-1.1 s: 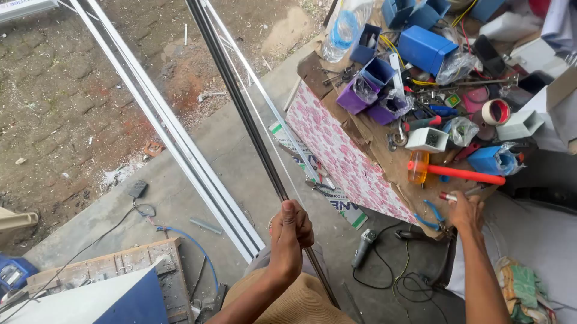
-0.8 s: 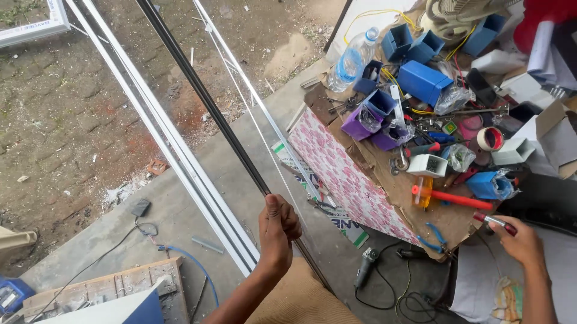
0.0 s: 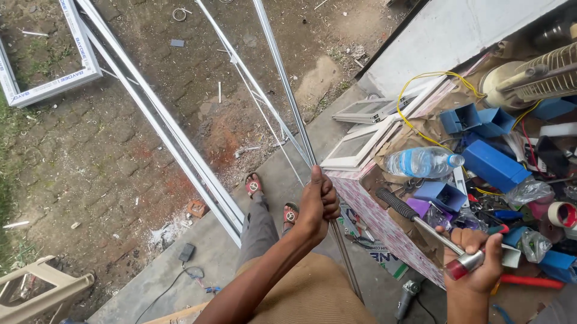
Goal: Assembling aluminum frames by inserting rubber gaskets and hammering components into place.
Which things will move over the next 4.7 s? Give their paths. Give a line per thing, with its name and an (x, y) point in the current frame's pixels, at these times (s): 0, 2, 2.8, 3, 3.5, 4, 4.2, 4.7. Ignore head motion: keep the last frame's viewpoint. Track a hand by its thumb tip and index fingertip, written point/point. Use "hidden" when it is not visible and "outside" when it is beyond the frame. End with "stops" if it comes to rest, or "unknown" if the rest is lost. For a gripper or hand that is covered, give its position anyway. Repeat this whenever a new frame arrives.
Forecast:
red-headed mallet with black grip: (431, 231) hidden outside outside outside outside outside outside
bundle of long thin white strips: (307, 148) outside outside outside outside outside outside hidden
left hand: (312, 168)/(321, 193) outside outside outside outside outside outside outside
right hand: (491, 244)/(468, 258) outside outside outside outside outside outside outside

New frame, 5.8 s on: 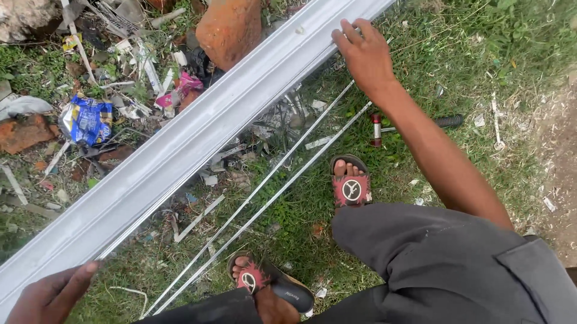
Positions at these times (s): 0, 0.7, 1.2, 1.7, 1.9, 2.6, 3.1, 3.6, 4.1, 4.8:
red-headed mallet with black grip: (401, 128) (401, 128) (401, 128) (401, 128) (401, 128) (404, 128) (414, 131) (425, 44) (435, 30) (429, 74)
thin white glazing strip: (221, 148) (219, 145) (220, 143) (228, 136) (235, 134) (234, 139) (236, 140) (236, 133) stops
left hand: (92, 269)/(91, 271) (90, 260)/(86, 266) (94, 255)/(89, 262) (99, 241)/(87, 257) (110, 243)/(98, 258) (118, 242)/(105, 259) (121, 245)/(107, 265) (116, 238)/(103, 257) (120, 231)/(108, 249) (122, 226)/(110, 245)
right hand: (347, 48)/(338, 35) (350, 43)/(341, 30) (347, 48)/(338, 38) (362, 75)/(365, 55) (391, 107)/(399, 91) (413, 130)/(416, 119) (424, 143)/(430, 141) (422, 46)/(427, 52) (423, 33)/(427, 26) (422, 28)/(423, 42)

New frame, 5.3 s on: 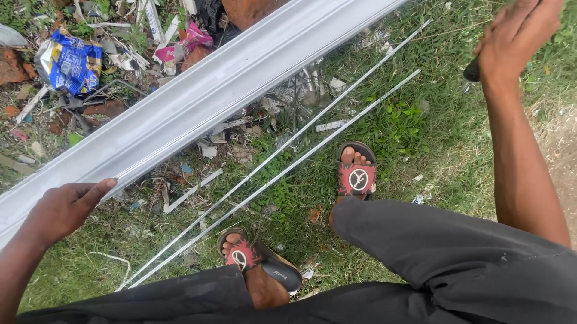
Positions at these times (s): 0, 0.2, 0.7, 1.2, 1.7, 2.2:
red-headed mallet with black grip: (482, 59) (473, 14) (473, 16) (447, 22) (395, 51) (315, 92)
thin white glazing strip: (248, 95) (251, 91) (246, 93) (249, 94) (241, 96) (215, 126)
left hand: (107, 189)/(96, 204) (110, 180)/(97, 194) (106, 189)/(93, 204) (110, 184)/(98, 196) (114, 181)/(104, 196) (123, 184)/(112, 203)
right hand: (505, 5)/(486, 20) (471, 21)/(472, 31) (479, 13)/(477, 24) (437, 32)/(434, 47) (388, 79)/(393, 83) (330, 121)/(339, 119)

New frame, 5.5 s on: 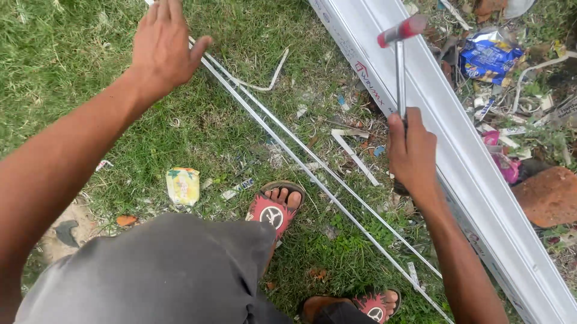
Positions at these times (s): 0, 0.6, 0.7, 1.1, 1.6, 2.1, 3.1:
red-headed mallet with black grip: (400, 86) outside outside outside outside outside outside
left hand: (186, 51)/(142, 28) (92, 45)/(51, 49) (91, 43)/(50, 47) (91, 42)/(48, 46) (80, 32)/(35, 37) (75, 33)/(23, 32) (75, 30)/(28, 35)
right hand: (399, 116)/(407, 125) outside outside outside outside outside outside

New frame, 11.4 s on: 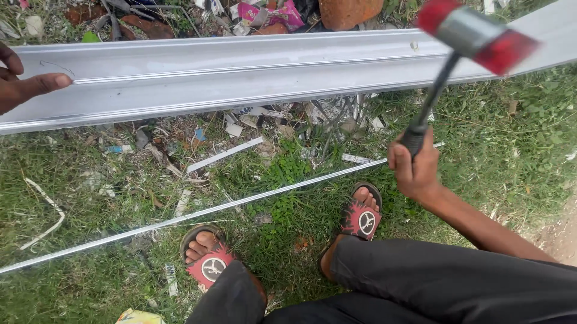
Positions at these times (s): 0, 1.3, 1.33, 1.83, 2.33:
red-headed mallet with black grip: (440, 83) (243, 66) (272, 58) (167, 90) (245, 126)
thin white glazing strip: (225, 206) (174, 221) (173, 220) (159, 229) (194, 223)
left hand: (58, 80)/(19, 81) (165, 216)/(149, 211) (167, 218)/(150, 213) (167, 230)/(153, 223) (155, 236)/(144, 232)
right hand: (397, 143)/(401, 141) (293, 143)/(299, 132) (299, 143)/(302, 126) (229, 163)/(242, 136) (282, 177)/(295, 174)

